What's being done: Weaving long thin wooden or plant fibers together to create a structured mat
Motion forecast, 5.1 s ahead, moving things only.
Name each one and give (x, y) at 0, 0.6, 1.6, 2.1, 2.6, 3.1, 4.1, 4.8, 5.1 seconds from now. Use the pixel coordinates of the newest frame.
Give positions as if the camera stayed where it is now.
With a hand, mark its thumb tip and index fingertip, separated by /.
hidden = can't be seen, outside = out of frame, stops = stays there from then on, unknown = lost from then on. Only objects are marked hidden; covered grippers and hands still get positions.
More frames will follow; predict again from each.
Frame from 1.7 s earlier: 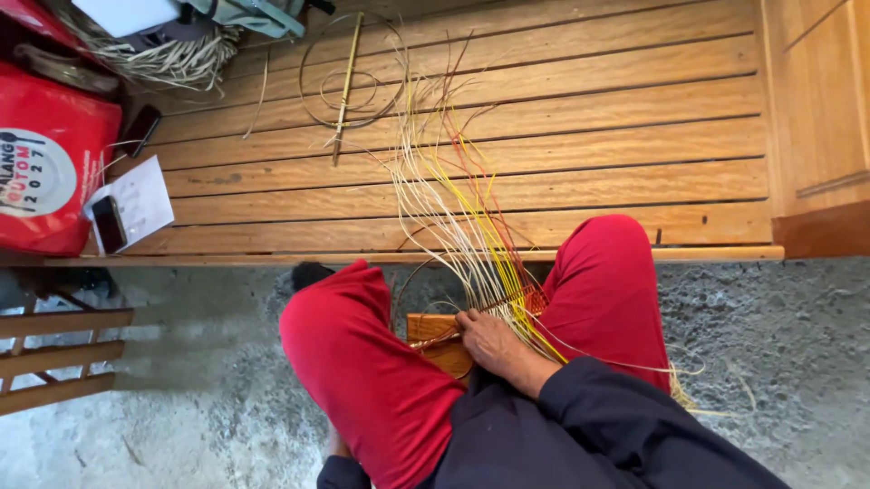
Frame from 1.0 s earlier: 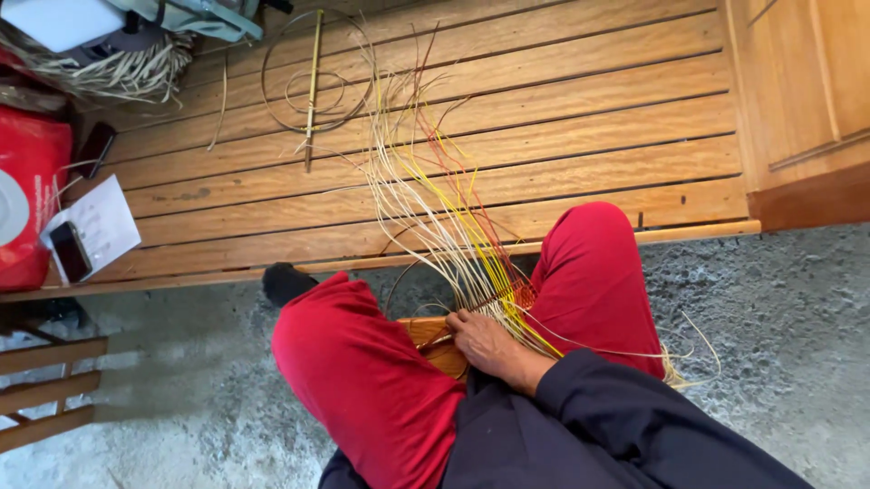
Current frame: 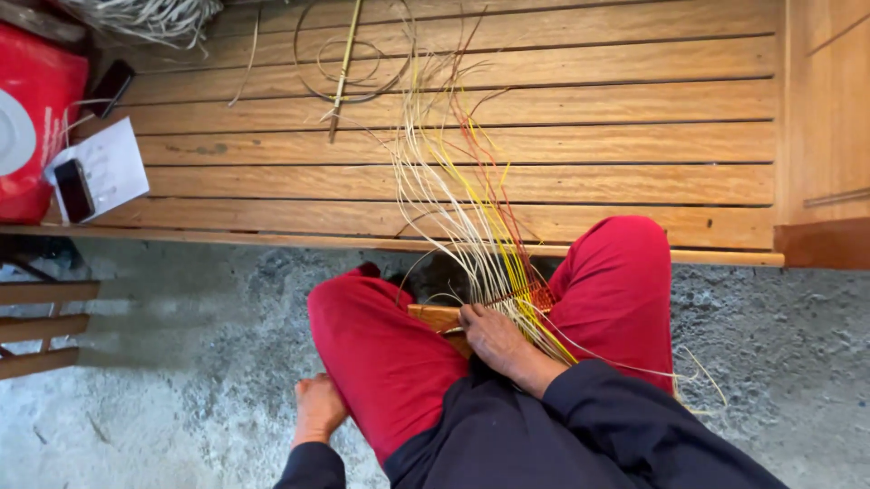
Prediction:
left hand: (350, 388)/(340, 391) (293, 418)/(284, 429) (479, 310)/(478, 305) (482, 309)/(482, 306) (476, 308)/(476, 306) (479, 309)/(478, 305) (479, 307)/(476, 308) (482, 303)/(473, 306) (478, 297)/(473, 296)
right hand: (466, 332)/(466, 327) (466, 327)/(466, 319) (528, 317)/(504, 293) (482, 357)/(486, 353) (482, 355)/(481, 349) (480, 333)/(475, 329) (547, 284)/(542, 267) (486, 316)/(489, 307) (479, 307)/(490, 303)

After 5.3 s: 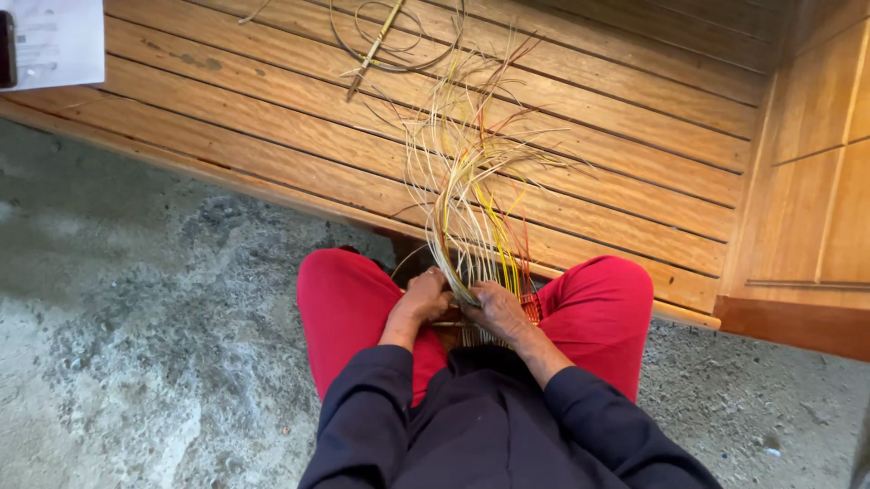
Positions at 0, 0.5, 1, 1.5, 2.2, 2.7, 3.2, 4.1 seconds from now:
right hand: (458, 307)/(469, 305) (463, 297)/(464, 283) (463, 308)/(477, 301) (469, 310)/(478, 306) (463, 304)/(473, 302) (470, 296)/(475, 290) (462, 310)/(469, 305) (463, 313)/(475, 308)

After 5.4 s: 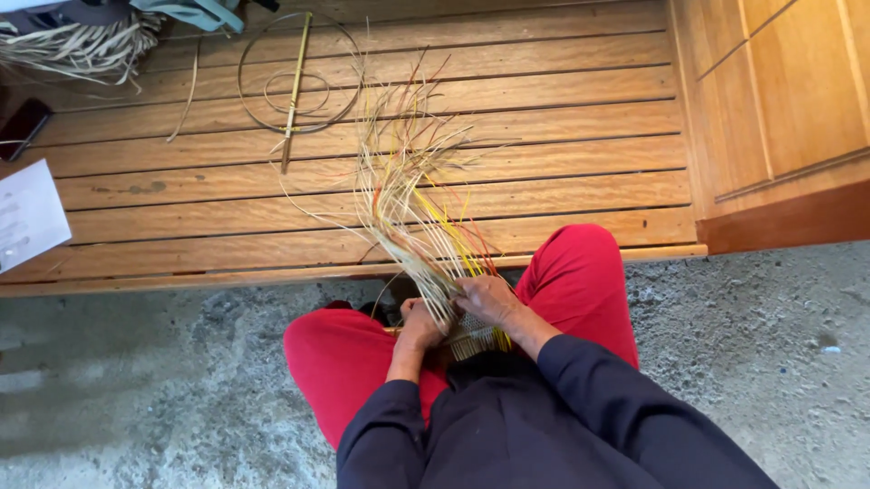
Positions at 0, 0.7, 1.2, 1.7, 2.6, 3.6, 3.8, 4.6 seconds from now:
left hand: (444, 303)/(449, 302) (456, 325)/(444, 309) (452, 319)/(442, 320) (457, 317)/(453, 314) (458, 315)/(456, 310) (456, 311)/(451, 318) (456, 313)/(453, 313) (459, 312)/(452, 308)
right hand: (455, 302)/(460, 296) (453, 304)/(457, 306) (460, 309)/(464, 313) (444, 292)/(460, 285) (458, 304)/(465, 298) (464, 321)/(468, 308) stops

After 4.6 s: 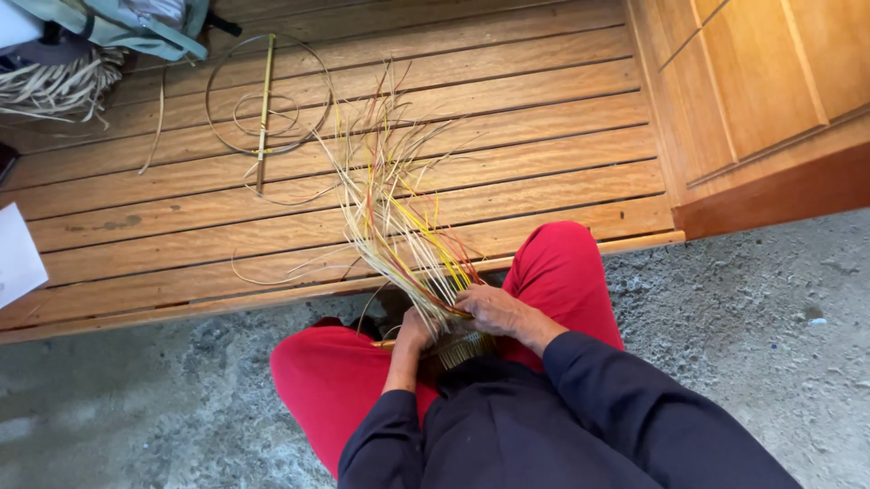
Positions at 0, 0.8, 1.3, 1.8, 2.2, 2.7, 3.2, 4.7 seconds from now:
left hand: (449, 316)/(442, 312) (450, 312)/(439, 308) (450, 315)/(442, 308) (452, 317)/(449, 313) (446, 314)/(439, 317) (446, 316)/(444, 320) (454, 314)/(429, 295) (455, 311)/(446, 306)
right hand: (453, 326)/(457, 314) (453, 321)/(460, 310) (453, 323)/(460, 313) (453, 304)/(463, 299) (457, 322)/(465, 314) (452, 304)/(463, 298) (457, 312)/(467, 304) (455, 311)/(465, 302)

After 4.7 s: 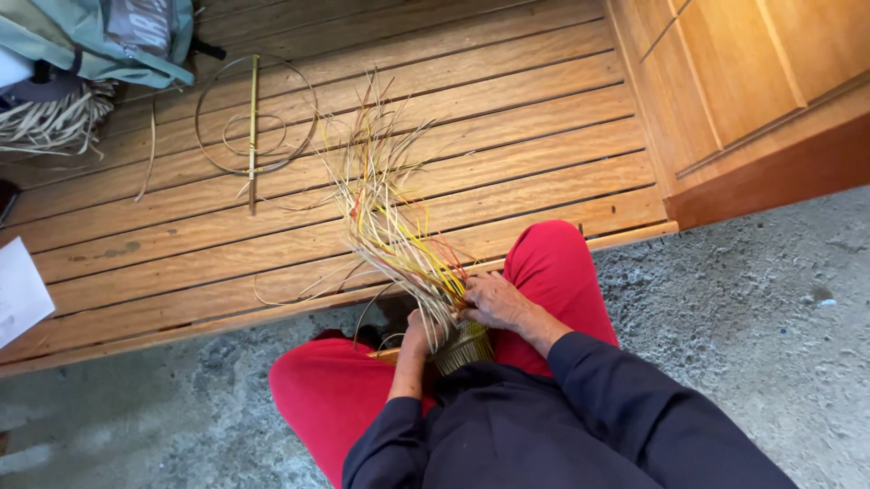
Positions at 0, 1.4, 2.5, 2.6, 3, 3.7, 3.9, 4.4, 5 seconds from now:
right hand: (457, 316)/(466, 306) (458, 308)/(466, 300) (454, 296)/(460, 290) (457, 308)/(466, 299) (468, 315)/(469, 308) (468, 320)/(468, 308) (465, 313)/(474, 305) (461, 319)/(467, 309) (458, 291)/(468, 285)

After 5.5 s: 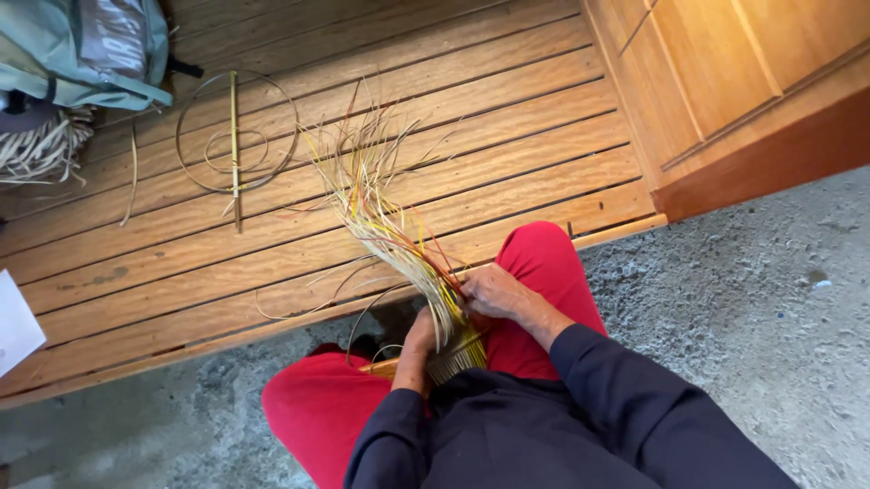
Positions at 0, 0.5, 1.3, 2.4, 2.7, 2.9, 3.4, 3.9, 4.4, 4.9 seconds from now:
right hand: (465, 312)/(470, 304) (458, 310)/(464, 302) (461, 306)/(462, 300) (464, 300)/(468, 294) (463, 303)/(467, 296) (466, 310)/(467, 302) (462, 294)/(463, 287) (475, 309)/(477, 305) (466, 293)/(461, 288) (473, 294)/(473, 288)

